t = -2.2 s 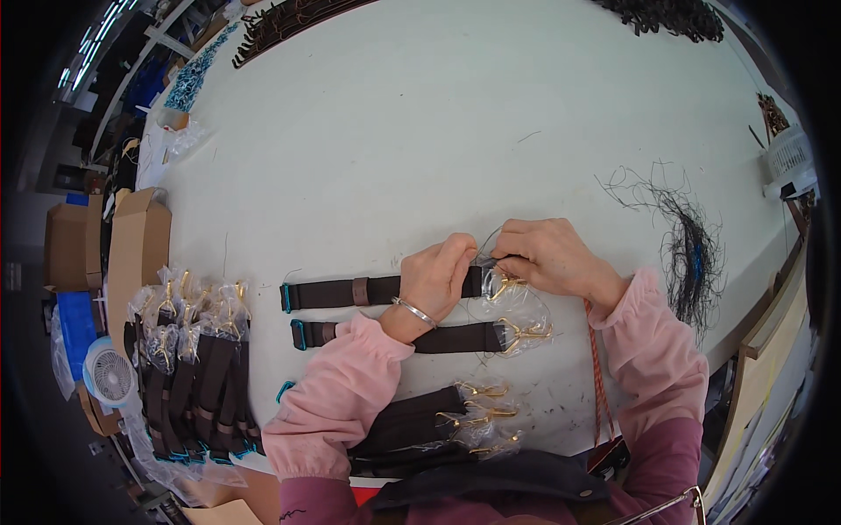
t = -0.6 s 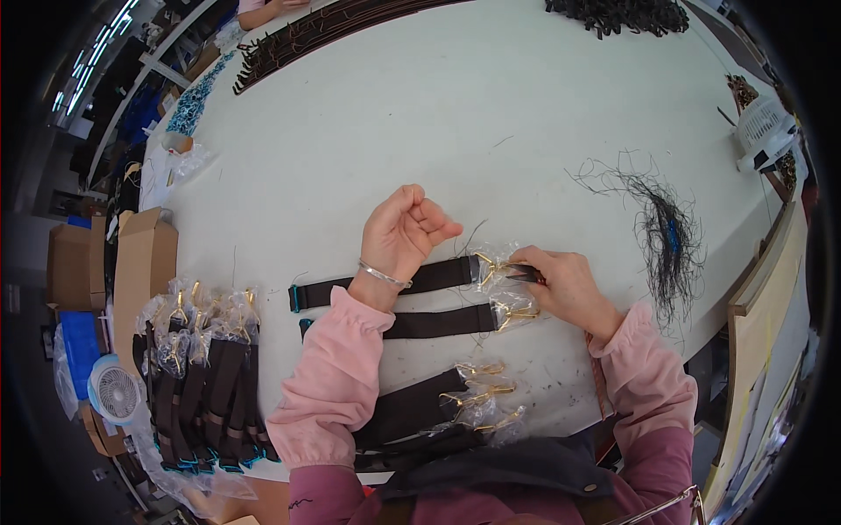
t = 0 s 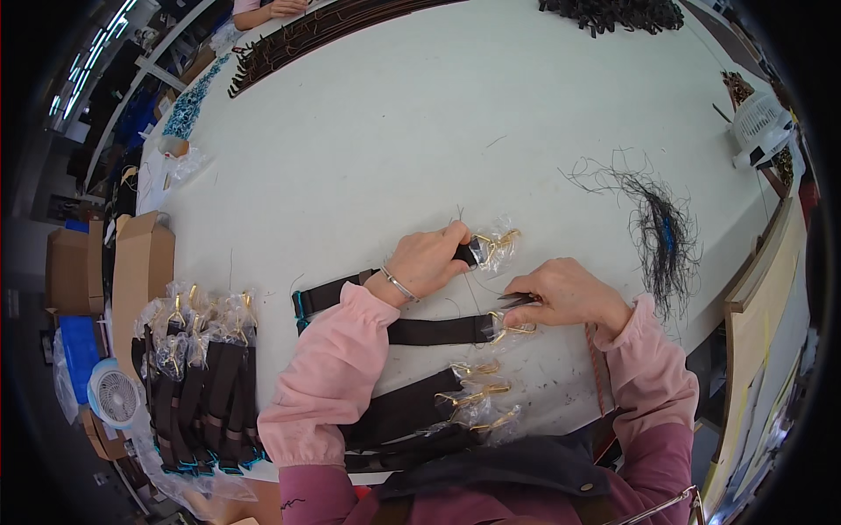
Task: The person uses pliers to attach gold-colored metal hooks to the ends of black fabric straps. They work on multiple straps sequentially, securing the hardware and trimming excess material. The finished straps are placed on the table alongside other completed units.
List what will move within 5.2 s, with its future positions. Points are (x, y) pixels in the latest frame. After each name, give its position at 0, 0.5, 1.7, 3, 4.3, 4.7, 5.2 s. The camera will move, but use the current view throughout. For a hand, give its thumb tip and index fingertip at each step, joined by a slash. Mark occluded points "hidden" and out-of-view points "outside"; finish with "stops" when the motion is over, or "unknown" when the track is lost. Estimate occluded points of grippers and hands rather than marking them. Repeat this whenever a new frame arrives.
metal thread snips: (522, 299) (498, 262) (488, 266) (498, 265) (484, 271) (524, 249) (514, 305)
left hand: (463, 264)/(460, 240) (462, 255)/(456, 249) (467, 255)/(471, 237) (462, 278)/(470, 264) (461, 241)/(461, 246) (463, 158)/(464, 166) (548, 183)/(547, 192)
right hand: (511, 314)/(513, 287) (504, 274)/(513, 255) (499, 279)/(509, 267) (507, 281)/(515, 261) (503, 287)/(504, 269) (511, 267)/(512, 233) (518, 314)/(509, 276)

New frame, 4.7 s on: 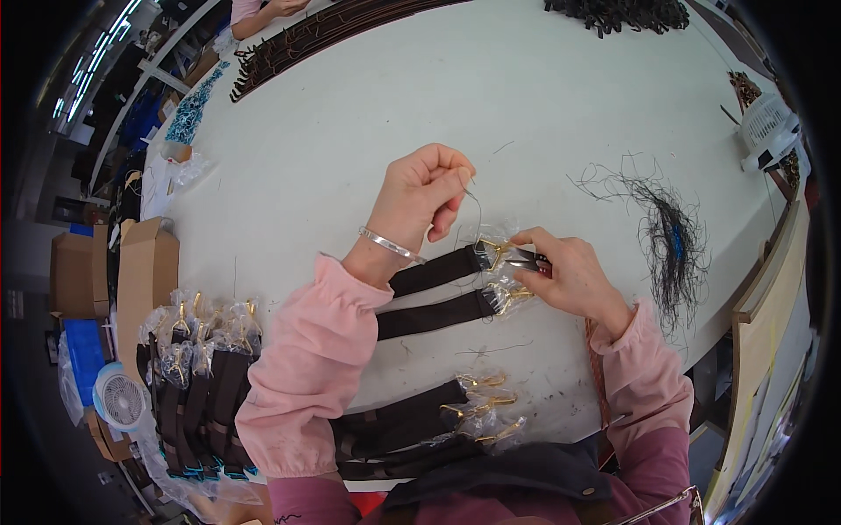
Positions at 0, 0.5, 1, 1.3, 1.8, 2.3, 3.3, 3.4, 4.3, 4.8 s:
metal thread snips: (530, 260) (520, 316) (543, 322) (573, 299) (559, 304) (534, 310) (522, 316) (522, 317) (525, 323) (517, 313)
black strap with gold hook: (420, 318) (420, 318) (436, 334) (441, 333) (433, 332) (432, 336) (431, 334) (431, 334) (437, 346) (437, 344)
left hand: (467, 170)/(468, 178) (554, 193)/(553, 202) (501, 326)/(490, 305) (498, 335)/(488, 309) (485, 328)/(490, 318) (494, 330)/(491, 322) (491, 319)/(487, 313) (491, 321)/(488, 312) (492, 351)/(495, 344) (492, 344)/(498, 332)
right hand: (517, 278)/(518, 243) (524, 325)/(514, 287) (535, 333)/(555, 324) (567, 311)/(579, 309) (550, 322)/(562, 302) (535, 324)/(541, 307) (528, 326)/(530, 312) (530, 326)/(533, 312) (512, 342)/(516, 339) (518, 322)/(526, 314)

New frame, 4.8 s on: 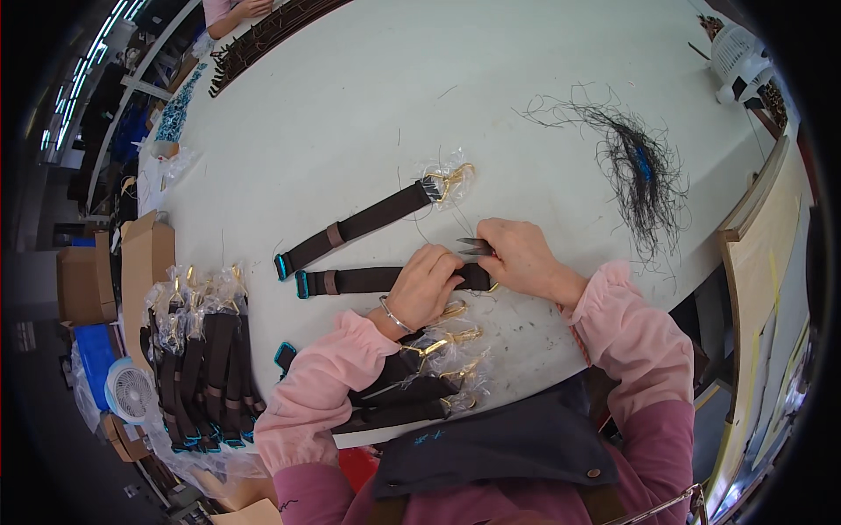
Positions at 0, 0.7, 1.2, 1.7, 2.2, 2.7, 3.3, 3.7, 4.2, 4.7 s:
metal thread snips: (478, 245) (489, 204) (488, 202) (496, 247) (493, 259) (496, 250) (492, 255) (486, 256) stops
left hand: (458, 279)/(459, 264) (454, 277)/(456, 269) (453, 275)/(457, 267) (465, 273)/(458, 262) (457, 272)/(456, 264) (456, 271)/(455, 264) (460, 274)/(457, 267) (457, 267)/(456, 262) (459, 263)/(457, 258) (455, 258)/(453, 254)
right hand: (481, 254)/(488, 246) (471, 223)/(481, 231) (478, 211)/(487, 218) (498, 263)/(508, 242) (500, 271)/(500, 252) (501, 264)/(502, 246) (502, 265)/(499, 252) stops

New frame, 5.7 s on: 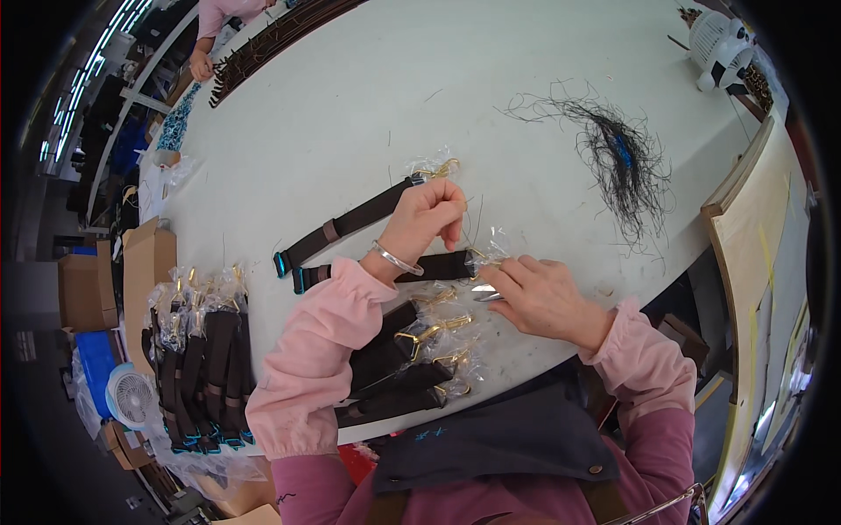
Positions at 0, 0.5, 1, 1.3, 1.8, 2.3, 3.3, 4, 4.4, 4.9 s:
metal thread snips: (488, 293) (515, 226) (484, 252) (481, 247) (476, 250) (482, 245) (477, 245) (498, 245) (767, 166) (754, 164)
black strap with gold hook: (401, 269) (397, 258) (396, 261) (396, 260) (396, 260) (397, 260) (397, 260) (399, 254) (393, 245) (389, 244)
left hand: (457, 206)/(456, 214) (455, 242)/(453, 226) (459, 249)/(456, 241) (459, 242)/(460, 232) (458, 242)/(461, 226) (459, 243)/(462, 228) (464, 239)/(463, 231) (442, 256)/(447, 215) (429, 246)/(436, 227) (416, 226)/(421, 218)
right hand: (498, 302)/(497, 277) (513, 234)/(508, 223) (491, 268)/(502, 252) (490, 262)/(500, 248) (495, 263)/(494, 253) (494, 258)/(504, 244) (491, 258)/(497, 246) (500, 254)/(504, 219) (767, 147)/(756, 126) (748, 161)/(770, 156)

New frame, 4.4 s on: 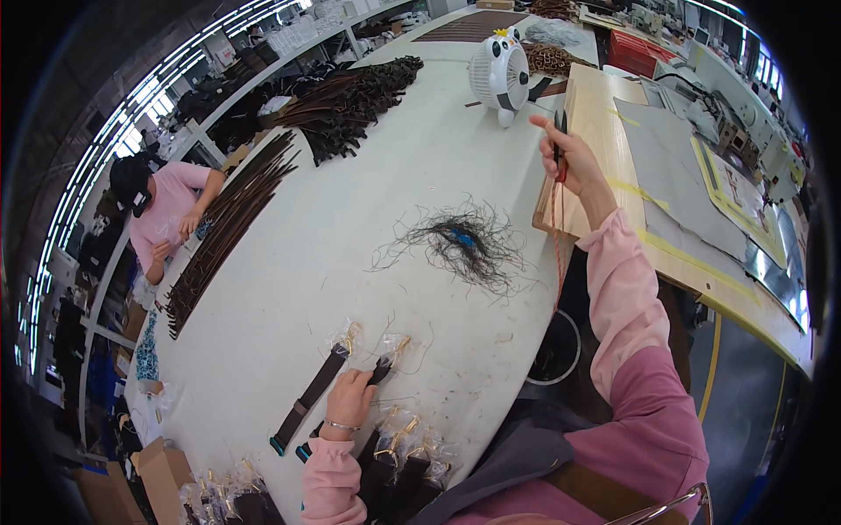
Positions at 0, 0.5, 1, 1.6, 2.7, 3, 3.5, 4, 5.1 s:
metal thread snips: (560, 138) (572, 138) (558, 131) (557, 127) (583, 120) (438, 292) (389, 301) (352, 322) (363, 330)
left hand: (374, 389)/(371, 373) (359, 380)/(360, 373) (380, 382)/(373, 359) (377, 382)/(371, 362) (375, 388)/(366, 368) (373, 391)/(363, 372) (339, 377)/(325, 362) (336, 374)/(329, 368) (346, 361)/(340, 357)
right hand: (546, 127)/(534, 120) (566, 142)/(580, 115) (556, 135)/(570, 109) (553, 131)/(569, 107) (576, 119)/(582, 92) (425, 294)/(412, 270) (380, 319)/(375, 297) (357, 332)/(356, 326) (368, 334)/(364, 325)

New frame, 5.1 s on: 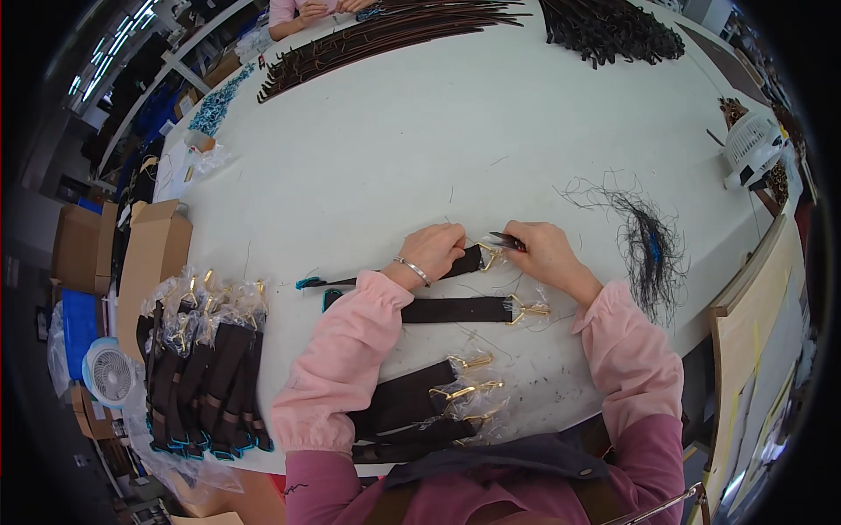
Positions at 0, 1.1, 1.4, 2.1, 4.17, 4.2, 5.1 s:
metal thread snips: (507, 241) (500, 230) (493, 247) (490, 248) (476, 245) stops
right hand: (510, 250)/(512, 237) (492, 242)/(498, 233) (488, 259)/(490, 247) (493, 258)/(495, 245) (486, 254)/(490, 246) stops

